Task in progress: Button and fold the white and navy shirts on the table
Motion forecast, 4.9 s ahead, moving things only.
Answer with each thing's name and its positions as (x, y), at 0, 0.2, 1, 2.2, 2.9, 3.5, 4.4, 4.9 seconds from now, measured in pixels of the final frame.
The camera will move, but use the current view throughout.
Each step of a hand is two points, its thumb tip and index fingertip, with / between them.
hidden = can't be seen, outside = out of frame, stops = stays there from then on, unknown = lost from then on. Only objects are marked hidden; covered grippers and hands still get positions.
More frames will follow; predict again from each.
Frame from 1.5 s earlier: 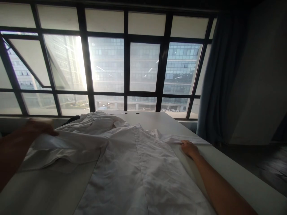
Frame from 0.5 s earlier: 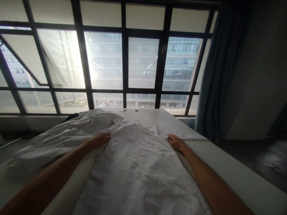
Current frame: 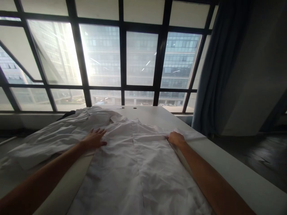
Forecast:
white button-up shirt: (137, 158) (137, 159) (137, 169) (135, 149) stops
left hand: (109, 141)/(108, 131) (124, 143)/(125, 137) (137, 211)/(148, 177) (123, 122)/(127, 116) unknown
right hand: (168, 136)/(170, 136) (159, 132)/(158, 131) (145, 142)/(147, 136) (140, 123)/(137, 118) (139, 118)/(141, 123) (139, 119)/(140, 120) (143, 121)/(139, 118) (141, 120)/(139, 118)

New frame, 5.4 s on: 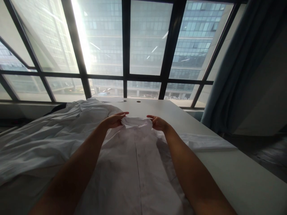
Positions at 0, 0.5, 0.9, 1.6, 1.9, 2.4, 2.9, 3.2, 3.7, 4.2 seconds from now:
left hand: (127, 116)/(129, 113) (130, 120)/(127, 121) (130, 121)/(130, 121) (124, 123)/(128, 125) (124, 120)/(126, 122) (125, 119)/(127, 118) (127, 120)/(127, 118) (127, 117)/(126, 114) (131, 117)/(128, 118) (128, 116)/(124, 118)
right hand: (150, 123)/(148, 117) (143, 124)/(144, 122) (146, 121)/(145, 122) (129, 127)/(130, 127) (134, 127)/(132, 126) (133, 122)/(134, 122) (129, 126)/(133, 125) (129, 125)/(131, 126) (132, 124)/(135, 126) (147, 125)/(148, 125)

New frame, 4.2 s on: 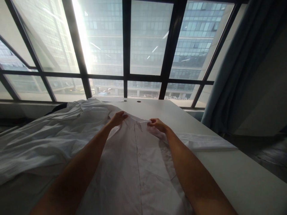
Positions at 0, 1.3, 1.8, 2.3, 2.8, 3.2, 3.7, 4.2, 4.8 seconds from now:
white button-up shirt: (139, 161) (139, 160) (143, 172) (141, 169) (141, 167) (141, 168) (141, 171) stops
left hand: (128, 116)/(125, 118) (125, 118)/(124, 118) (136, 140)/(134, 131) (133, 135)/(135, 135) (136, 135)/(137, 136) (137, 135)/(138, 136) (138, 134)/(140, 135) (136, 135)/(137, 133) (138, 134)/(137, 134)
right hand: (147, 125)/(148, 125) (148, 119)/(149, 117) (139, 134)/(143, 131) (136, 138)/(138, 136) (138, 133)/(141, 138) (138, 133)/(140, 137) (141, 133)/(141, 134) stops

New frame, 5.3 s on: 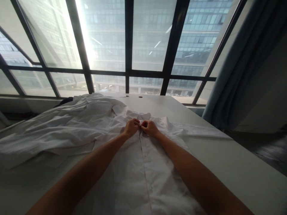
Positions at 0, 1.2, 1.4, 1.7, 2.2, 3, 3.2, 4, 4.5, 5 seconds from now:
white button-up shirt: (143, 158) (143, 158) (143, 157) (141, 148) (139, 142) (139, 147) (138, 145) (140, 147) stops
left hand: (138, 125)/(140, 123) (140, 125)/(140, 124) (141, 127)/(138, 118) (140, 122)/(137, 115) (135, 116)/(134, 110) (135, 143)/(136, 142) (134, 138)/(135, 139) (138, 135)/(139, 135) (137, 134)/(138, 134) (138, 135)/(138, 131)
right hand: (141, 126)/(141, 127) (141, 125)/(143, 126) (142, 124)/(143, 118) (140, 121)/(143, 116) (138, 114)/(140, 111) (137, 139)/(141, 139) (138, 141)/(142, 137) (142, 135)/(141, 137) (141, 134)/(139, 136) (144, 135)/(140, 136)

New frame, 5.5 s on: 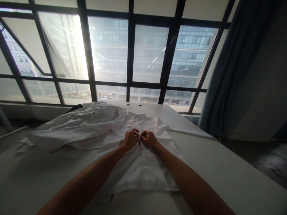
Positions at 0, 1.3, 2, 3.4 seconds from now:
left hand: (138, 135)/(140, 132) (139, 139)/(141, 137) (135, 160)/(135, 148) (129, 200)/(129, 203)
right hand: (141, 137)/(141, 137) (141, 137)/(140, 138) (146, 153)/(145, 145) (134, 155)/(138, 161)

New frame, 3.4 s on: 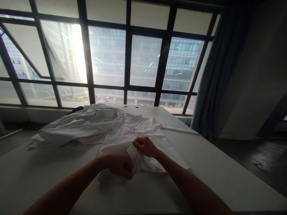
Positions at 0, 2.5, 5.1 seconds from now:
white button-up shirt: (137, 139) (138, 144) (138, 148)
left hand: (128, 175)/(129, 177) (99, 167)/(95, 171) unknown

